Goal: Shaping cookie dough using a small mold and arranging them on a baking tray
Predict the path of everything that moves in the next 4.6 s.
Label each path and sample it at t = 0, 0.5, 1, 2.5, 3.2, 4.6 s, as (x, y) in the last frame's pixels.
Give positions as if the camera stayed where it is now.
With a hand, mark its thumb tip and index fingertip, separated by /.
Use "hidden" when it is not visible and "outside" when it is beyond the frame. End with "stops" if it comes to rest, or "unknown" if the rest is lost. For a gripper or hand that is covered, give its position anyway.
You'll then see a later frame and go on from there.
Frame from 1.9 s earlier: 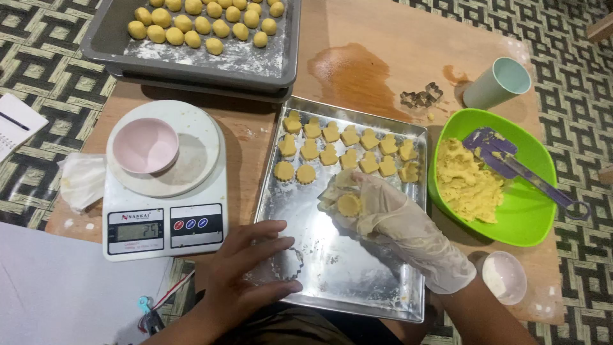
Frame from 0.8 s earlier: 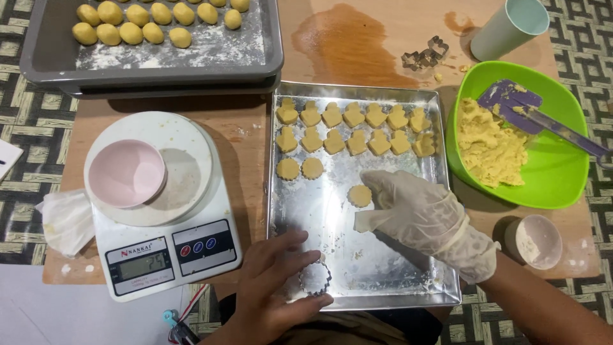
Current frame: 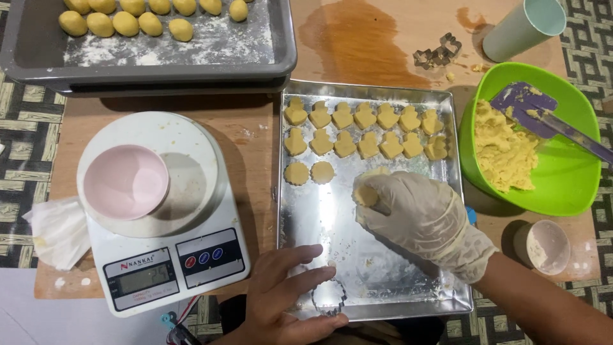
round fluted metal cookie cutter: (329, 296) (330, 299) (330, 300) (342, 257) (350, 215) (351, 217)
round scalloped dough cookie: (366, 196) (359, 186) (355, 179) (362, 157) stops
left hand: (348, 324)/(332, 274) (348, 328)/(334, 276) (350, 328)/(334, 275) (356, 290)/(347, 243) (356, 240)/(356, 199) (356, 243)/(358, 204)
right hand: (365, 207)/(369, 187) (382, 228)/(381, 208) (376, 212)/(374, 188) (449, 253)/(452, 240) (488, 146)/(479, 120) (520, 120)/(515, 105)

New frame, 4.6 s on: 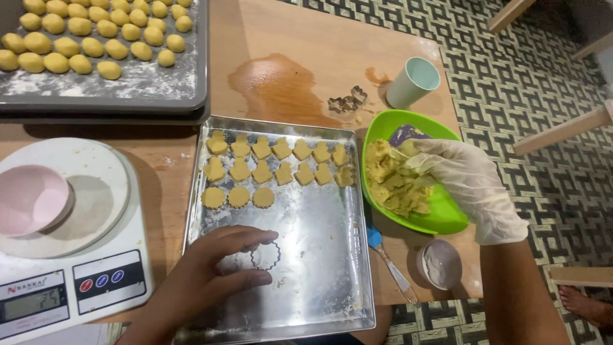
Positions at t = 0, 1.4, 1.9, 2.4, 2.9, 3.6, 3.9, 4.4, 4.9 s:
round fluted metal cookie cutter: (265, 255) (267, 256) (266, 255) (273, 255) (270, 255) (272, 250) (282, 227) (300, 208) (300, 203)
small lump of yellow dough: (407, 151) (408, 156) (421, 172) (435, 191) (383, 231) (337, 205) (332, 203) (329, 203) (340, 199)
left hand: (267, 281)/(274, 242) (269, 281)/(276, 243) (268, 278)/(276, 243) (275, 287)/(282, 243) (273, 284)/(281, 242) (274, 279)/(283, 238) (278, 254)/(291, 210) (287, 209)/(306, 196) (287, 203)/(301, 190)
right hand: (415, 165)/(412, 151) (414, 160)/(411, 144) (392, 190)/(377, 174) (439, 208)/(403, 164) (369, 242)/(358, 221) (347, 227)/(318, 180) (341, 216)/(338, 171) (332, 224)/(333, 196) (359, 215)/(356, 192)

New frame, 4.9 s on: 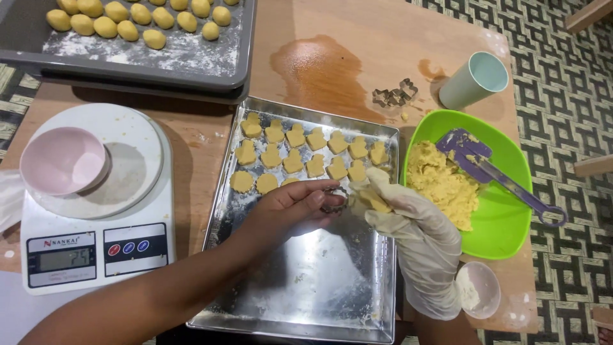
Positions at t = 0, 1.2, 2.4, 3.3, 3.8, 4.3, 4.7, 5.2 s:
round fluted metal cookie cutter: (333, 199) (337, 218) (347, 229) (348, 233) (349, 244) hidden hidden hidden
small lump of yellow dough: (376, 201) (339, 224) hidden hidden (348, 238) hidden hidden hidden
left hand: (321, 198)/(336, 186) (336, 235)/(349, 211) (340, 231)/(348, 206) (339, 235)/(338, 187) (343, 256)/(336, 171) (343, 269)/(340, 172) (342, 268)/(338, 176) (332, 259)/(325, 177)
right hand: (396, 222)/(396, 197) (343, 234)/(345, 196) (333, 241)/(343, 218) (326, 266)/(330, 219) (327, 270)/(315, 203) (330, 257)/(329, 228) (326, 258)/(323, 235) (341, 258)/(335, 215)

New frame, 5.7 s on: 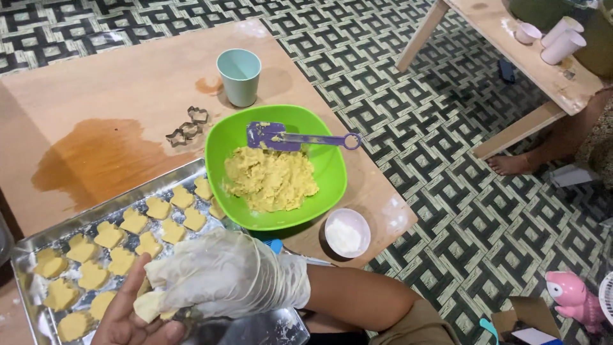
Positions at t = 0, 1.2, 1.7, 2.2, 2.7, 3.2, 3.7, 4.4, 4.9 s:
round fluted metal cookie cutter: hidden (156, 315) (165, 326) (165, 328) (178, 321) (179, 324) (176, 328) stops
small lump of yellow dough: hidden (160, 312) (180, 311) (178, 318) (190, 314) (193, 310) (189, 314) stops
left hand: (174, 331)/(148, 262) (177, 337)/(128, 283) outside/(168, 307) outside/(167, 304) (187, 344)/(174, 309) outside/(177, 313) outside/(179, 314) stops
right hand: (183, 303)/(162, 301) (196, 291)/(169, 270) (194, 319)/(174, 291) (190, 319)/(165, 279) (197, 341)/(190, 315) (201, 326)/(191, 317) (194, 323)/(185, 326) (202, 317)/(193, 317) (196, 321)/(187, 325)

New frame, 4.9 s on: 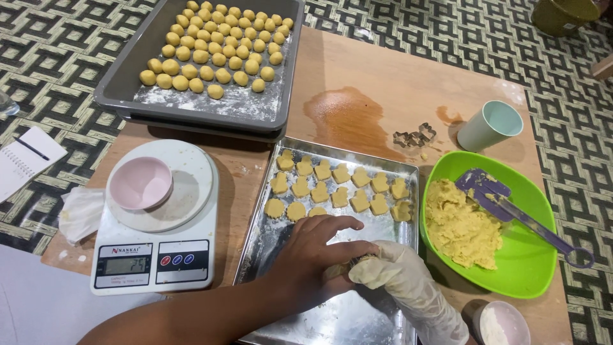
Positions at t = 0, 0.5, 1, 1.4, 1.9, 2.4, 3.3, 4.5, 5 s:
right hand: (359, 269)/(345, 266) (360, 270)/(348, 264) (359, 271)/(348, 264) (364, 268)/(355, 265) (370, 262)/(358, 262) (358, 265)/(347, 269) (360, 264)/(354, 265) (360, 264)/(352, 265) (387, 254)/(369, 249)

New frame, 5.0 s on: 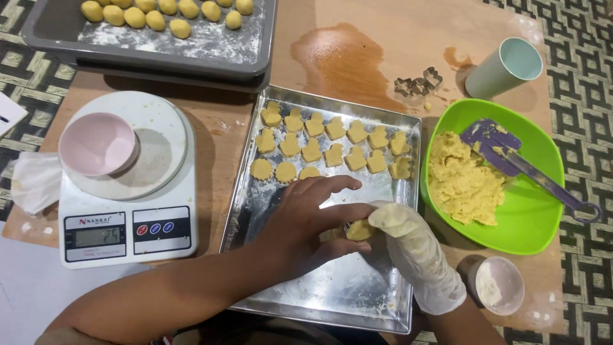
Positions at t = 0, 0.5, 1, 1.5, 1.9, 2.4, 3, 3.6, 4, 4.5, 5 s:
right hand: (382, 217)/(364, 212) (352, 238)/(353, 234) (344, 261)/(344, 244) (346, 244)/(343, 236) (399, 210)/(358, 216) (337, 257)/(345, 239) (389, 211)/(354, 220) (353, 245)/(346, 229) (343, 254)/(341, 235) (343, 249)/(340, 234) (355, 246)/(346, 233)

